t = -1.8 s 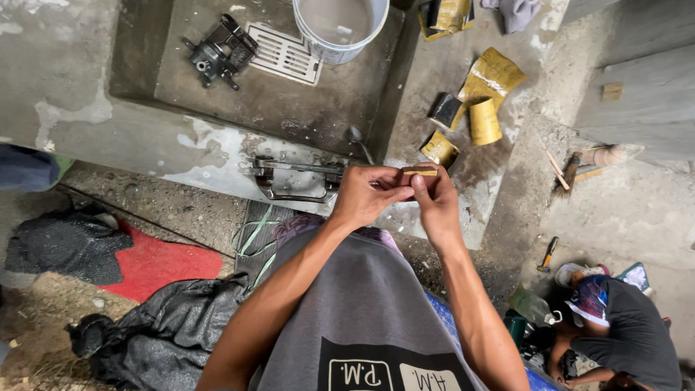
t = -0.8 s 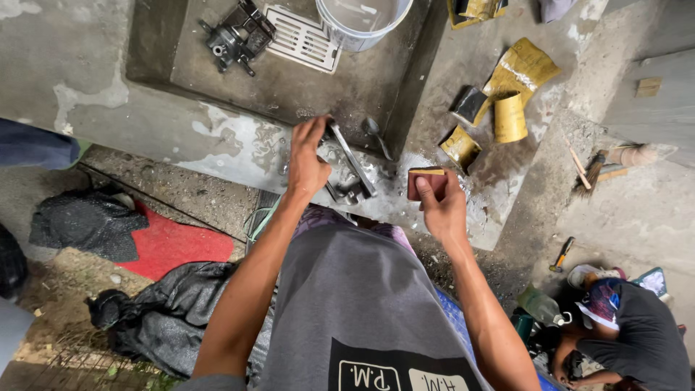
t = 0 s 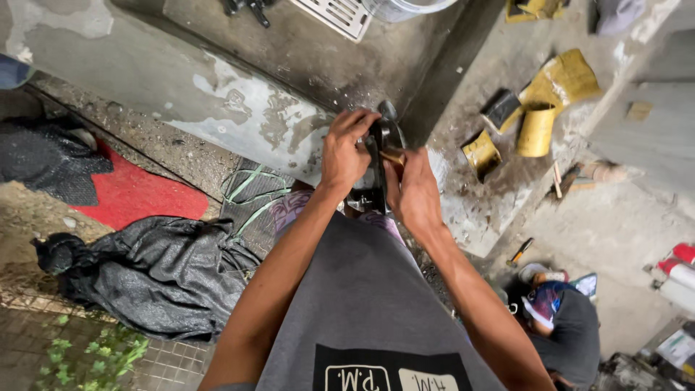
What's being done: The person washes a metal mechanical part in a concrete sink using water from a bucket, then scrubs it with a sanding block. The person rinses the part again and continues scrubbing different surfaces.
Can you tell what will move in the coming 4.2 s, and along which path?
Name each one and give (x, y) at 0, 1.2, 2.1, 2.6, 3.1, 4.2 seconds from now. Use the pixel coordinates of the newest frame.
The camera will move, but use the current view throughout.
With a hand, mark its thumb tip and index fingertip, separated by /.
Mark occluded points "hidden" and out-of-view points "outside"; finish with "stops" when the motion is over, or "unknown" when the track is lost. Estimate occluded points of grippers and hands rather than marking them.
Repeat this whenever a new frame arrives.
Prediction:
dark metal caliper bracket: (372, 168) (376, 168) (358, 172) (352, 173) stops
red-brown and yellow sanding block: (392, 160) (394, 172) (374, 199) (372, 161) (373, 180) (370, 141)
left hand: (357, 143)/(375, 116) (359, 144)/(376, 115) (355, 138)/(367, 117) (342, 138)/(348, 122) (348, 141)/(361, 118) (347, 141)/(349, 128)
right hand: (386, 151)/(398, 135) (403, 178)/(390, 164) (375, 192)/(382, 180) (374, 174)/(382, 161) (372, 176)/(368, 158) (372, 159)/(381, 147)

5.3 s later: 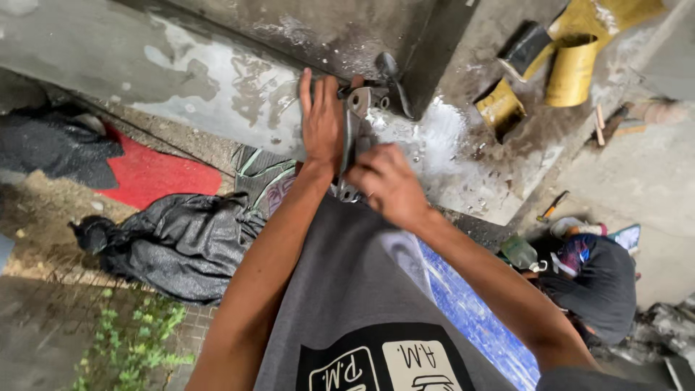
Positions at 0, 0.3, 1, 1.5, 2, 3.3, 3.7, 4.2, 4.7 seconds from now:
dark metal caliper bracket: (354, 141) (355, 139) (355, 140) (356, 142) (356, 140) (335, 119) (403, 139) stops
red-brown and yellow sanding block: (364, 166) (362, 177) (371, 167) (410, 171) (379, 188) (459, 182) (468, 181) (451, 179) (467, 173)
left hand: (340, 103)/(339, 95) (336, 102)/(335, 93) (351, 114)/(343, 109) (343, 103)/(339, 87) (352, 106)/(349, 85) (366, 190)/(349, 161) (422, 185)/(406, 163) (432, 186)/(417, 172) (431, 188)/(414, 171)
right hand: (360, 193)/(346, 181) (368, 197)/(349, 180) (376, 187)/(361, 171) (396, 171)/(405, 165) (371, 193)/(386, 188) (453, 180)/(461, 173) (462, 183)/(474, 172) (455, 192)/(457, 174) (459, 182)/(467, 170)

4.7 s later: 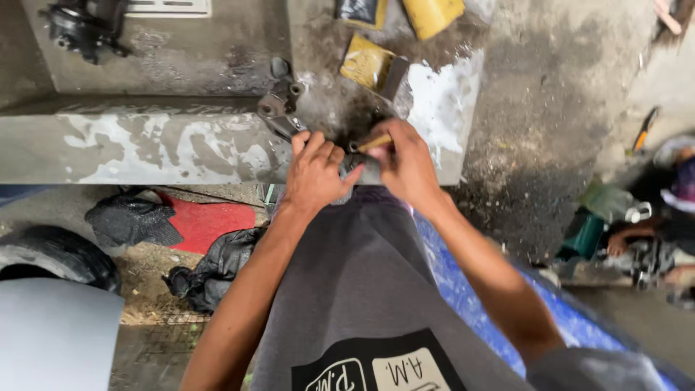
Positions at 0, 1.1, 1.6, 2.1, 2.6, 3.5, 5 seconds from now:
dark metal caliper bracket: (306, 130) (313, 132) (312, 128) (313, 132) (311, 125) (316, 135) (334, 120)
red-brown and yellow sanding block: (375, 143) (309, 75) (287, 67) (282, 69) (319, 75) (402, 131) (421, 118)
left hand: (360, 169)/(336, 158) (368, 167)/(345, 157) (368, 165)/(346, 155) (370, 165)/(348, 155) (367, 159)/(349, 150) (316, 149)/(322, 120) (356, 134)/(322, 118)
right hand: (373, 155)/(370, 141) (310, 86)/(298, 68) (294, 76)/(281, 64) (291, 72)/(289, 52) (312, 78)/(309, 65) (404, 128)/(399, 128) (406, 116)/(424, 99)

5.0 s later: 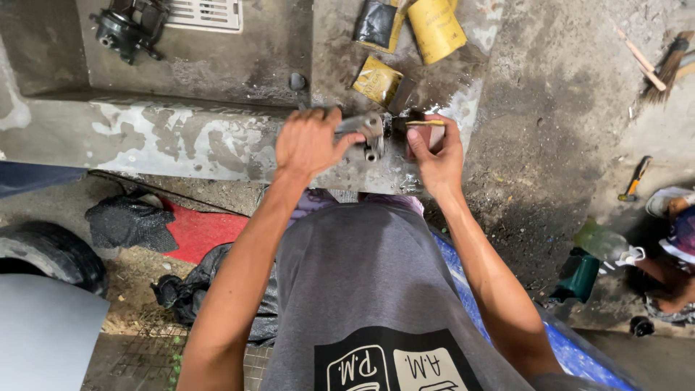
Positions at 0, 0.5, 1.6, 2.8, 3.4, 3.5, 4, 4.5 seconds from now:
dark metal caliper bracket: (343, 130) (335, 116) (344, 129) (332, 115) (327, 126) stops
red-brown and yellow sanding block: (424, 135) (423, 125) (384, 124) (420, 147) (380, 105) (381, 124) (391, 109) (385, 120)
left hand: (363, 144)/(332, 128) (384, 143)/(349, 83) (385, 154)/(363, 104) (381, 110)/(346, 84) (363, 140)/(353, 78) stops
right hand: (410, 131)/(427, 118) (407, 125)/(426, 107) (402, 141)/(391, 121) (410, 143)/(427, 131) (377, 114)/(390, 107) (370, 119)/(381, 108) (376, 114)/(386, 101) (376, 112)/(390, 106)

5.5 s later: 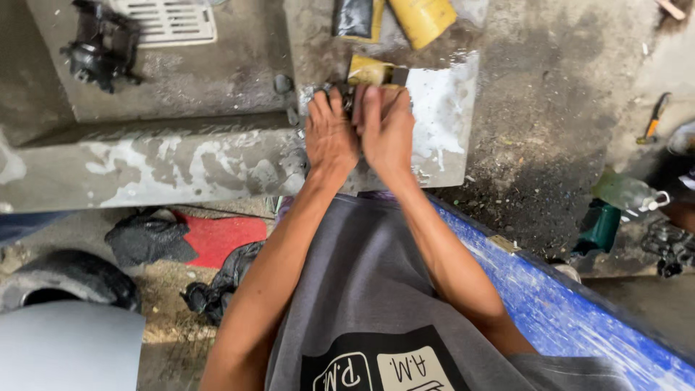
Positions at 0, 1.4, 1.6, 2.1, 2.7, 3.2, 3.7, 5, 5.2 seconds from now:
dark metal caliper bracket: (329, 136) (341, 141) (335, 143) (340, 141) (339, 144) (337, 144) (337, 144) (338, 142) (343, 145)
red-brown and yellow sanding block: (380, 100) (385, 85) (377, 114) (375, 88) (366, 88) (375, 115) (365, 92) (370, 79) (395, 79)
left hand: (353, 115)/(324, 77) (363, 124)/(353, 99) (361, 121)/(354, 94) (365, 125)/(350, 95) (360, 120)/(349, 92) (367, 125)/(348, 96) (364, 123)/(349, 94) (362, 125)/(346, 90) (371, 128)/(357, 100)
right hand: (377, 87)/(388, 99) (378, 84)/(389, 93) (373, 90)/(391, 90) (371, 87)/(381, 88) (379, 114)/(376, 96) (373, 119)/(375, 99) (375, 109)/(377, 95) (372, 90)/(377, 74) (374, 84)/(381, 74)

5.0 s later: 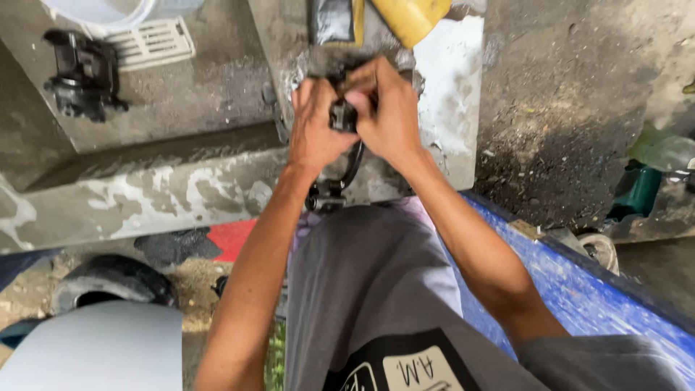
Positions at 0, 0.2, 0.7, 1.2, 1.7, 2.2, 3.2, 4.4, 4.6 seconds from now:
dark metal caliper bracket: (336, 150) (341, 154) (339, 157) (338, 155) (343, 152) (329, 129) (324, 133) (317, 138) (317, 136)
red-brown and yellow sanding block: (359, 86) (387, 83) (363, 126) (370, 138) (404, 149) (404, 161) (369, 175) (381, 164) (378, 168)
left hand: (360, 128)/(337, 94) (369, 131)/(350, 104) (371, 130)/(351, 102) (367, 132)/(351, 99) (373, 133)/(353, 99) (330, 88)/(289, 76) (313, 83)/(267, 91) (375, 171)/(363, 132) (374, 164)/(365, 130)
right hand: (364, 97)/(366, 80) (365, 92)/(371, 79) (374, 136)/(365, 126) (368, 143)/(372, 130) (389, 148)/(401, 138) (389, 160)/(401, 145) (359, 176)/(375, 163) (391, 168)/(391, 158) (383, 177)/(377, 164)

